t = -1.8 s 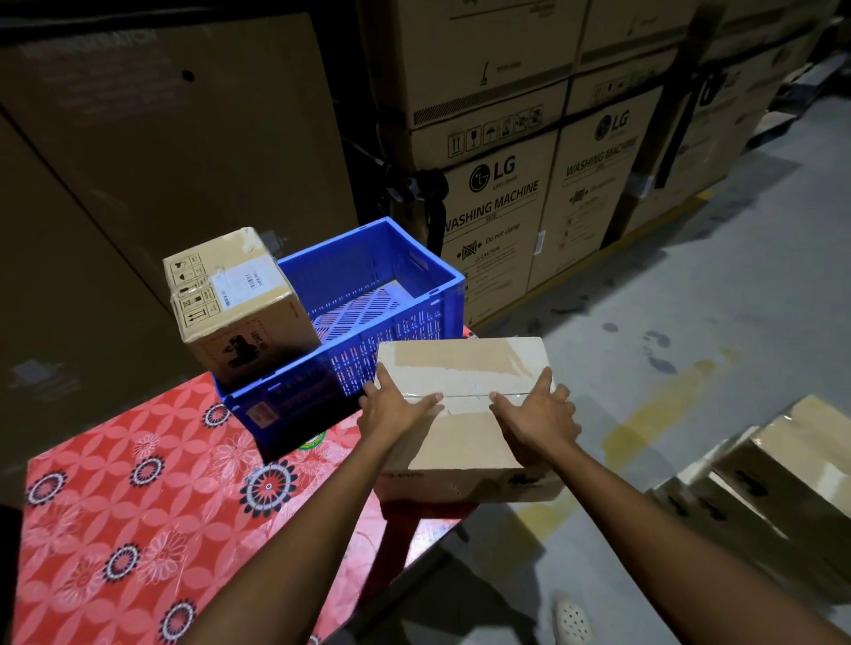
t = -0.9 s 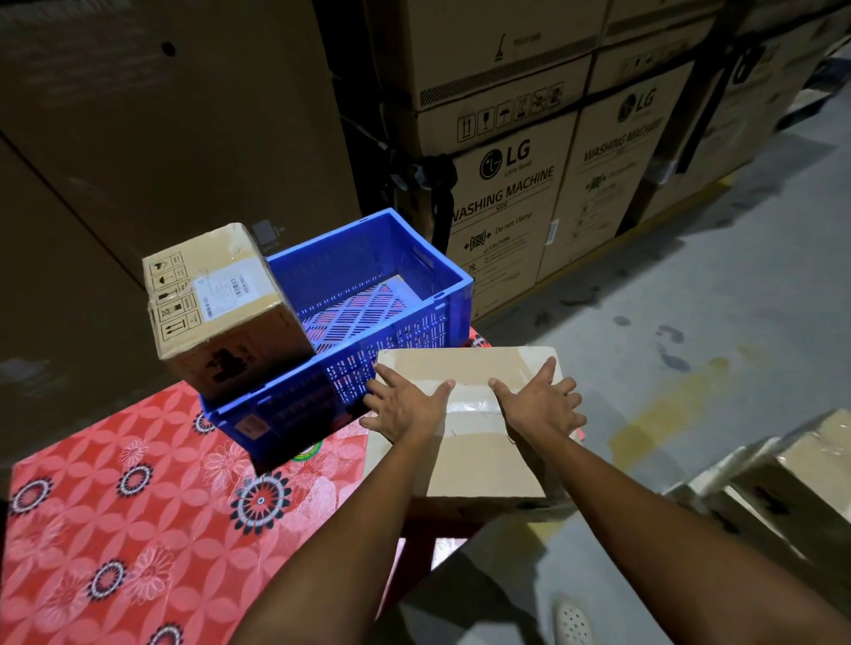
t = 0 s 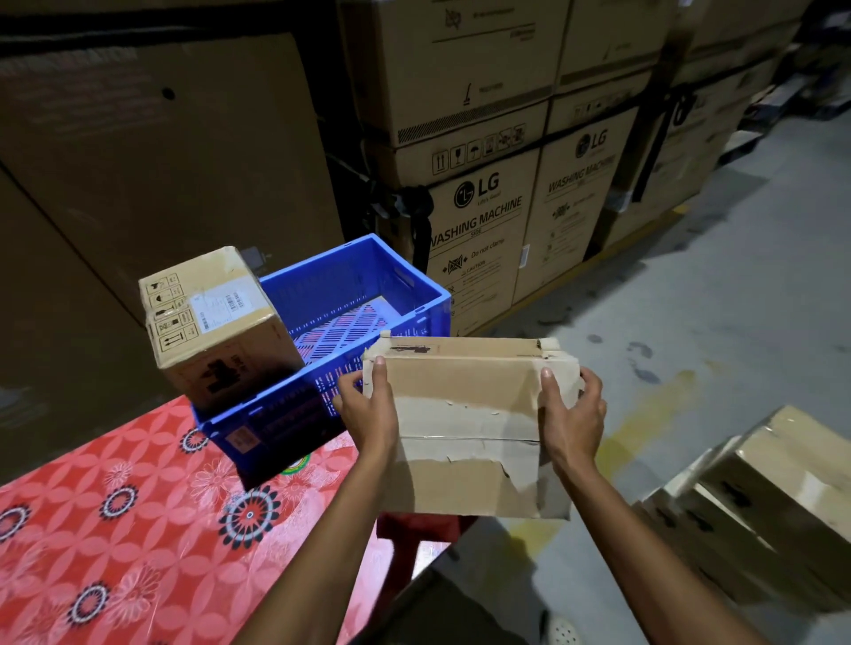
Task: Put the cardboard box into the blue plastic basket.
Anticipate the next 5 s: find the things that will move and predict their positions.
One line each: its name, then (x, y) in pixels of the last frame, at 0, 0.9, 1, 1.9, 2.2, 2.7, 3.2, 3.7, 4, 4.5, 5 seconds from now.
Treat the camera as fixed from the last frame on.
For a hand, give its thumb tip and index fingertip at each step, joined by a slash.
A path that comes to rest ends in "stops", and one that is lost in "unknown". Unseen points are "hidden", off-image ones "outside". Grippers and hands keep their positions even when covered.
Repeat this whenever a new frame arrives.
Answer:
PICO cardboard box with torn side: (469, 426) (460, 441) (463, 443) (468, 441) (466, 441) (481, 442) (490, 398) (481, 446) (477, 448) stops
left hand: (373, 362)/(368, 377) (429, 405)/(366, 365) (434, 416)/(366, 361) (439, 377)/(374, 355) (440, 378)/(376, 352) (426, 366)/(377, 349) (391, 353)/(385, 379) (433, 440)/(375, 415) (443, 455)/(371, 417) (451, 454)/(374, 410) (449, 419)/(381, 383)
right hand: (550, 371)/(575, 371) (500, 402)/(552, 370) (488, 415)/(546, 373) (498, 376)/(566, 362) (491, 386)/(563, 362) (536, 386)/(545, 389) (562, 328)/(588, 341) (530, 431)/(579, 433) (510, 450)/(581, 434) (501, 446)/(573, 418) (501, 414)/(564, 393)

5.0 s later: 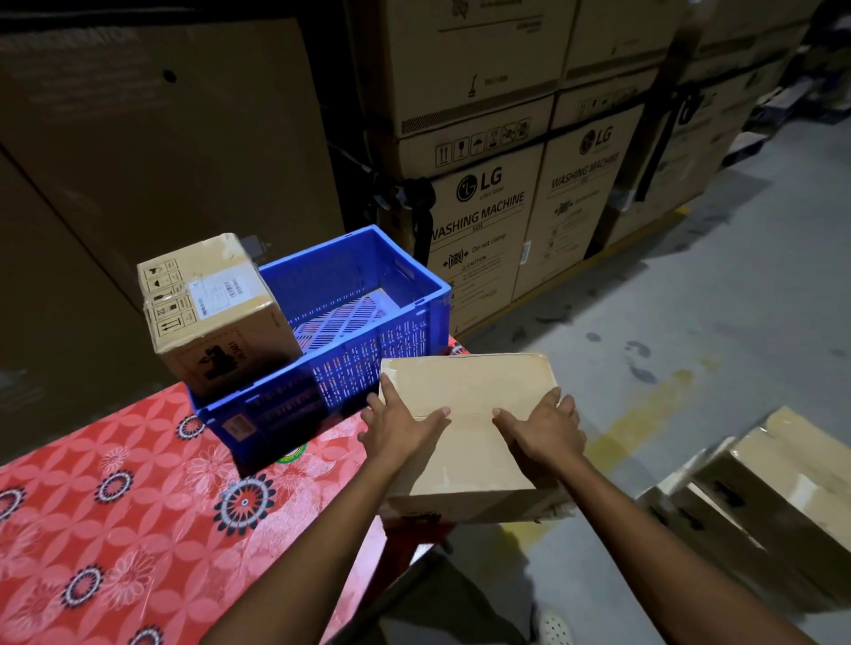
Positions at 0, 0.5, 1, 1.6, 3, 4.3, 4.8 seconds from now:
PICO cardboard box with torn side: (472, 435) (473, 432) (477, 430) (487, 392) (433, 418) (487, 410) (486, 409)
left hand: (446, 411)/(379, 374) (444, 377)/(372, 364) (440, 376)/(374, 363) (414, 345)/(386, 360) (397, 303)/(417, 322) (463, 394)/(449, 366) (467, 390)/(452, 363)
right hand: (498, 407)/(562, 388) (497, 374)/(558, 365) (502, 367)/(554, 367) (561, 354)/(596, 359) (499, 335)/(491, 326) (515, 391)/(535, 353) (514, 382)/(537, 353)

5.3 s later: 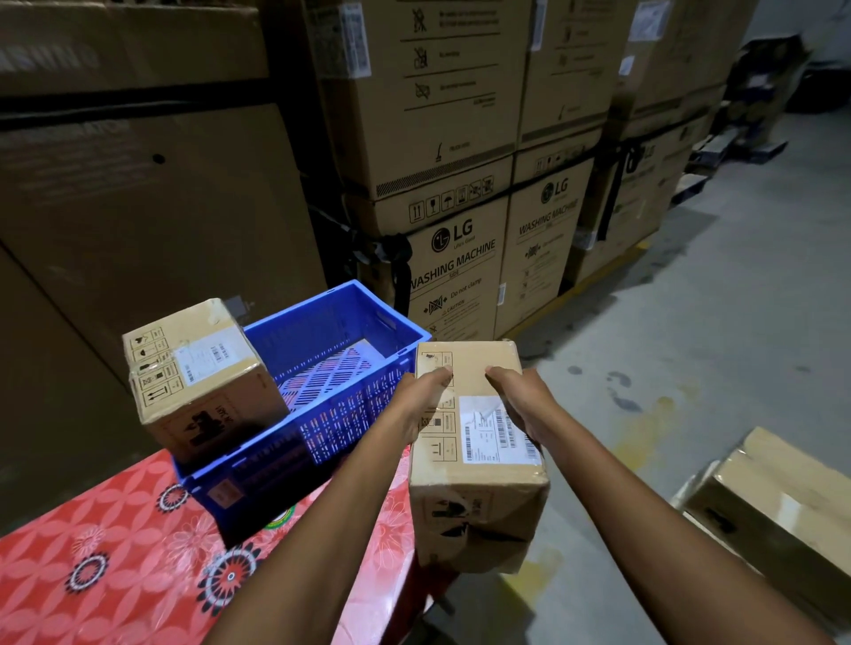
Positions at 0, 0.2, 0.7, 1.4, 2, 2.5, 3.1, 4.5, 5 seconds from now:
PICO cardboard box with torn side: (475, 455) (477, 454) (481, 459) (484, 455) (485, 465) (487, 462) (490, 414) (473, 438) (474, 433)
left hand: (450, 372)/(445, 372) (452, 375)/(444, 373) (455, 374)/(448, 372) (434, 396)/(454, 411) (469, 441)/(464, 417) (470, 441)/(465, 410) (429, 373)/(436, 391) (450, 411)/(442, 382) (452, 369)/(449, 360)
right hand: (484, 370)/(502, 379) (480, 375)/(501, 381) (491, 368)/(503, 386) (564, 408)/(531, 428) (506, 434)/(529, 424) (504, 435)/(517, 423) (556, 378)/(544, 395) (492, 410)/(500, 386) (489, 367)/(487, 377)

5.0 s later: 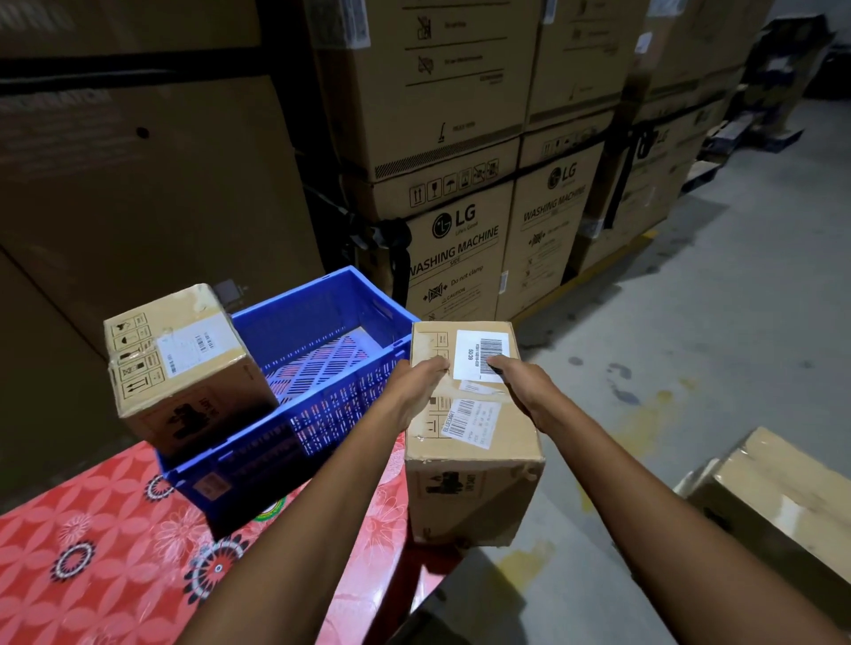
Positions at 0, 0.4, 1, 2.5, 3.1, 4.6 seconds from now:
PICO cardboard box with torn side: (469, 432) (470, 432) (475, 446) (488, 427) (443, 272) (290, 314)
left hand: (448, 366)/(445, 355) (449, 367)/(443, 357) (450, 381)/(441, 372) (383, 324)/(421, 360) (343, 224)/(380, 226) (280, 344)/(256, 319)
right hand: (487, 364)/(485, 374) (490, 361)/(491, 377) (508, 378)/(506, 383) (555, 345)/(526, 371) (480, 173)/(444, 209) (317, 304)/(313, 309)

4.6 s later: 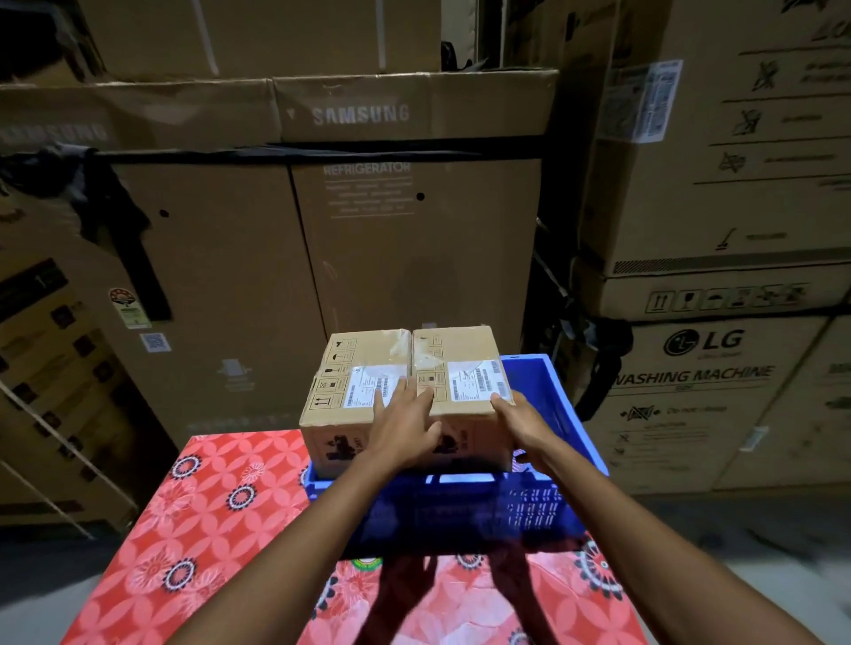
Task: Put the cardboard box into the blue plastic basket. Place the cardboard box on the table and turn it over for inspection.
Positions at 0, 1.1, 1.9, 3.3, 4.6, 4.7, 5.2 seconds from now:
left hand: (439, 422)/(430, 386) (658, 365)/(619, 310) unknown
right hand: (490, 395)/(486, 396) (677, 354)/(666, 320) unknown

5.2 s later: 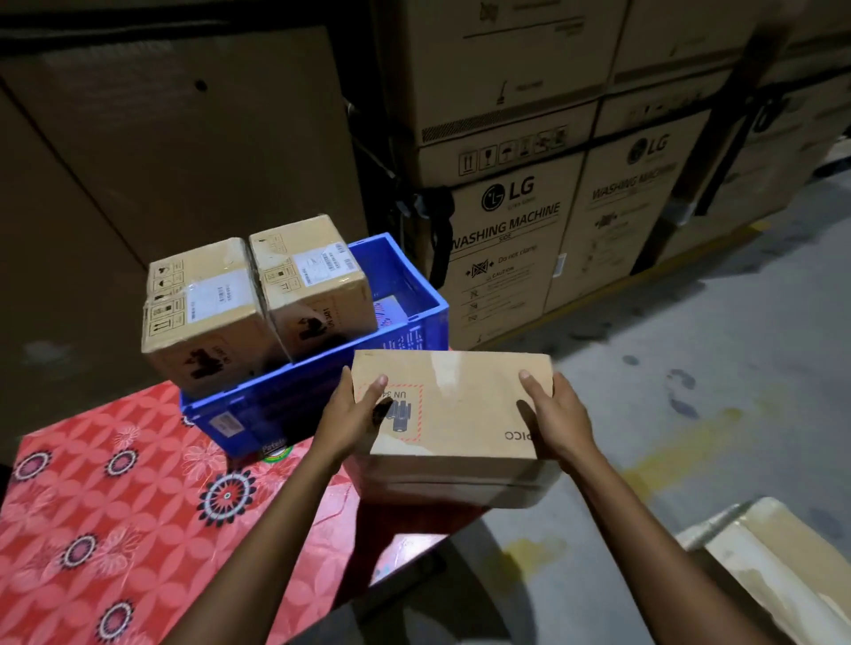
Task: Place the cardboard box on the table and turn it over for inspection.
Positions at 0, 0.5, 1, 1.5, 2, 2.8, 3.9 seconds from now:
left hand: (384, 376)/(364, 371) (409, 403)/(351, 357) (419, 410)/(352, 355) (408, 356)/(352, 338) (414, 367)/(371, 347) (388, 410)/(371, 422) (431, 437)/(379, 381)
right hand: (519, 370)/(537, 372) (476, 406)/(536, 359) (468, 410)/(529, 358) (475, 363)/(542, 348) (478, 362)/(531, 346) (529, 427)/(548, 446) (469, 439)/(536, 407)

